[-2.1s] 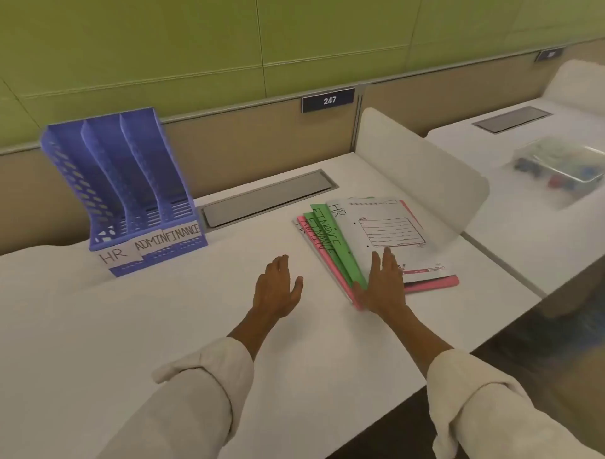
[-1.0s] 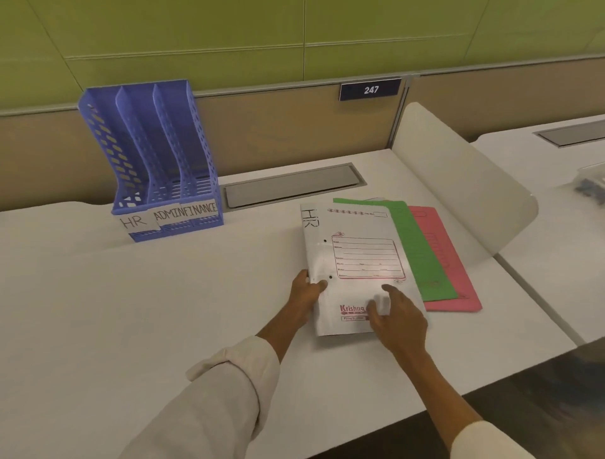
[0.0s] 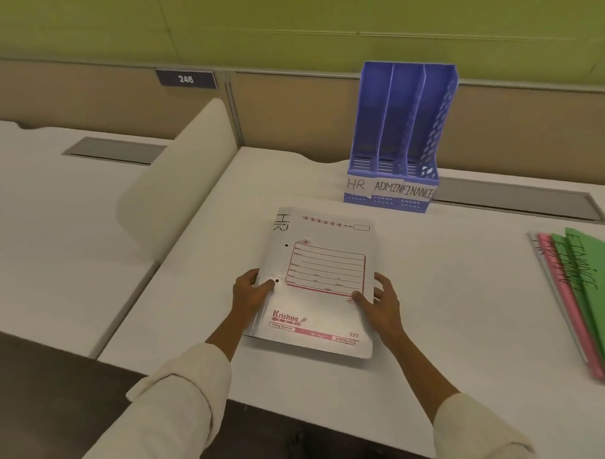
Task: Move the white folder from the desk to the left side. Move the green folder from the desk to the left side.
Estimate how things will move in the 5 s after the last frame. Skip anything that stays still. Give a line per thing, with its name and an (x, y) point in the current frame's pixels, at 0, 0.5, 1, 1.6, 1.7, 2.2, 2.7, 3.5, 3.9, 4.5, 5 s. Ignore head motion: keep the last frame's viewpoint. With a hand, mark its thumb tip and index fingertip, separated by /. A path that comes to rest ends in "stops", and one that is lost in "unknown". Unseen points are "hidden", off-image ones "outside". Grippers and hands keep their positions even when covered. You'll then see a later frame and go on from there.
white HR folder with red printed box: (318, 280) (233, 276) (220, 279) (212, 265) stops
green FINANCE folder: (592, 274) (592, 274) (592, 274) (592, 274) (592, 274) (592, 274) (592, 274) outside outside (436, 284) (332, 294)
left hand: (267, 282)/(265, 275) (181, 279)/(170, 264) (165, 286)/(159, 270) (245, 273)/(244, 262) (276, 273)/(275, 261) (434, 308)/(431, 291) (556, 321)/(545, 312) (594, 325)/(580, 331) (570, 327)/(582, 313) (388, 303)/(393, 286) (285, 312)/(280, 288)
right hand: (347, 291)/(366, 273) (250, 285)/(270, 264) (226, 291)/(247, 265) (277, 294)/(296, 270) (303, 296)/(323, 274) (487, 338)/(519, 323) outside outside (591, 348)/(599, 363) (487, 306)/(509, 295) (361, 316)/(376, 297)

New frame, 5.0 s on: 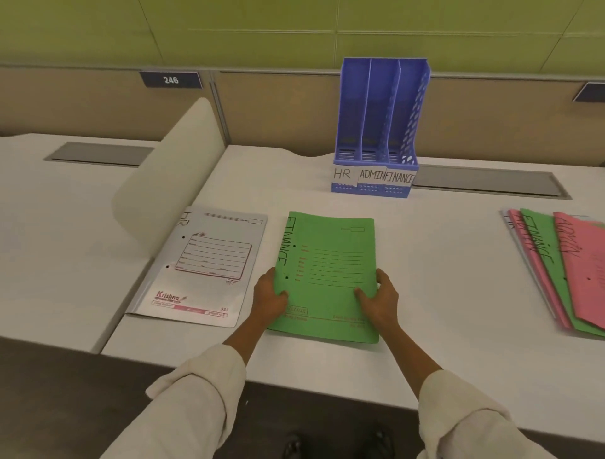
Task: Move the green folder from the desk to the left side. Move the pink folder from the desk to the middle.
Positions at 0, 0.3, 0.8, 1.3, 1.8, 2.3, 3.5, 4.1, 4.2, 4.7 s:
green FINANCE folder: (327, 275) (319, 277) (309, 277) stops
pink ADMIN folder with printed box: (584, 267) (584, 267) (584, 267) (584, 267) (584, 267) outside (481, 273) (453, 297) (451, 295) (456, 289)
left hand: (284, 294)/(278, 273) (280, 299)/(274, 282) (278, 303)/(276, 280) (359, 302)/(354, 282) (531, 310)/(528, 298) (575, 290)/(566, 287) (415, 291)/(415, 274) (411, 321)/(403, 302) (414, 324)/(403, 300) (443, 317)/(429, 293)
right hand: (356, 292)/(368, 275) (339, 297)/(360, 279) (334, 309)/(356, 288) (387, 312)/(407, 291) (575, 318)/(594, 309) (572, 315)/(587, 314) (496, 302)/(529, 286) (462, 329)/(484, 305) (462, 329)/(484, 304) (514, 329)/(534, 312)

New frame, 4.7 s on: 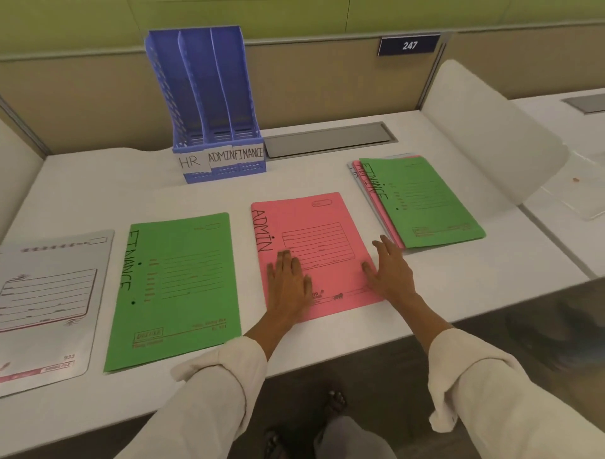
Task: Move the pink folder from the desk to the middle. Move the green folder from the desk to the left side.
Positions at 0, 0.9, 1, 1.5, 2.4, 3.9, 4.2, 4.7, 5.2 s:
green FINANCE folder: (419, 201) (431, 191) (432, 191) (429, 186) (241, 234) (177, 280) stops
bright pink ADMIN folder: (378, 205) (378, 205) (378, 205) (378, 205) (378, 205) (378, 205) (378, 205) (378, 205) (420, 194)
left hand: (307, 274)/(293, 256) (393, 211)/(385, 211) (392, 210)/(386, 211) (391, 204)/(393, 199) (197, 257)/(196, 252) (187, 278)/(171, 261) (279, 246)/(273, 239) (377, 223)/(371, 220) (394, 214)/(390, 206)
right hand: (363, 263)/(375, 243) (398, 232)/(418, 237) (398, 229)/(414, 235) (409, 209)/(418, 208) (272, 236)/(283, 210) (231, 280)/(239, 258) (321, 244)/(332, 228) (394, 245)/(408, 228) (401, 236)/(413, 234)

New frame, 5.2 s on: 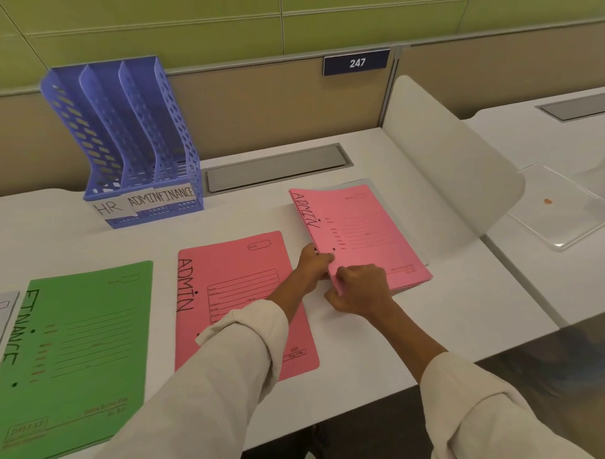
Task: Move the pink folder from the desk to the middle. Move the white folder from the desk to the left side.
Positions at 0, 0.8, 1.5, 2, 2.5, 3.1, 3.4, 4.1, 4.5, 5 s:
bright pink ADMIN folder: (359, 237) (252, 285) (245, 304) stops
plain greyish-white HR folder: (378, 194) (378, 194) (378, 194) (378, 194) (360, 229) (336, 234) (296, 230) (84, 290) outside outside
left hand: (330, 260)/(329, 250) (196, 325)/(196, 306) (188, 348)/(177, 349) (225, 329)/(210, 302) (301, 277)/(293, 265) (306, 260)/(307, 245) (256, 264)/(255, 249) outside outside outside
right hand: (334, 290)/(347, 288) (295, 298)/(303, 281) (285, 318)/(294, 306) (302, 309)/(311, 295) (327, 291)/(342, 275) (334, 255)/(346, 245) (328, 243)/(349, 227) (97, 303)/(117, 276) outside outside

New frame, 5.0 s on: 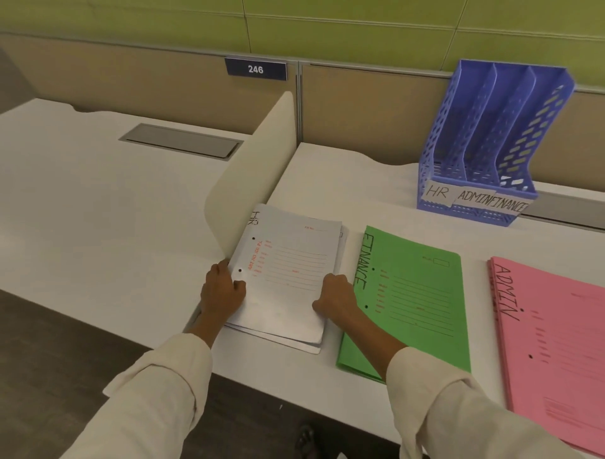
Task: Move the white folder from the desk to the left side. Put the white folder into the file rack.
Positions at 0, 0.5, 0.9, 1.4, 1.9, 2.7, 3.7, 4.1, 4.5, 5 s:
plain greyish-white HR folder: (285, 273) (288, 275) (290, 274) (289, 277) (280, 273) (280, 273) (286, 277) (283, 277) (281, 268) (386, 158)
left hand: (237, 286)/(226, 266) (237, 285)/(231, 269) (242, 288)/(231, 274) (242, 290)/(229, 273) (342, 271)/(329, 257) (438, 289)/(419, 269) (254, 269)/(236, 263) (251, 267)/(247, 264) (260, 235)/(285, 231) (380, 169)/(398, 147)
right hand: (320, 305)/(326, 296) (320, 304)/(321, 293) (322, 305)/(328, 291) (322, 310)/(328, 298) (376, 295)/(382, 272) (472, 318)/(477, 291) (286, 287)/(309, 268) (277, 283)/(305, 269) (263, 232)/(286, 229) (376, 150)/(388, 134)

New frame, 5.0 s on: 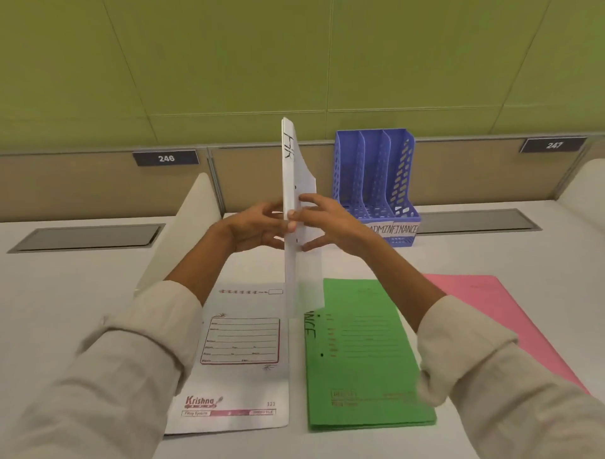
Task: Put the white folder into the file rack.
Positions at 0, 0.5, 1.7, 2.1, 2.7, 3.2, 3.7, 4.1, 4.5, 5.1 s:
plain greyish-white HR folder: (299, 220) (362, 141) (362, 115) (362, 128) (355, 154) (353, 169) stops
left hand: (296, 231)/(306, 209) (367, 177)/(366, 131) (375, 123)/(373, 114) (370, 151)/(373, 132) (361, 189)/(357, 168) (359, 202)/(352, 184) (327, 247)/(310, 229) (241, 327)/(229, 314) (202, 357)/(179, 350) (196, 335)/(206, 330)
right hand: (288, 216)/(295, 200) (364, 162)/(363, 123) (360, 121)/(360, 92) (364, 148)/(365, 112) (356, 182)/(361, 148) (351, 199)/(361, 173) (335, 235)/(342, 212) (267, 314)/(272, 287) (225, 366)/(244, 328) (193, 343)/(226, 330)

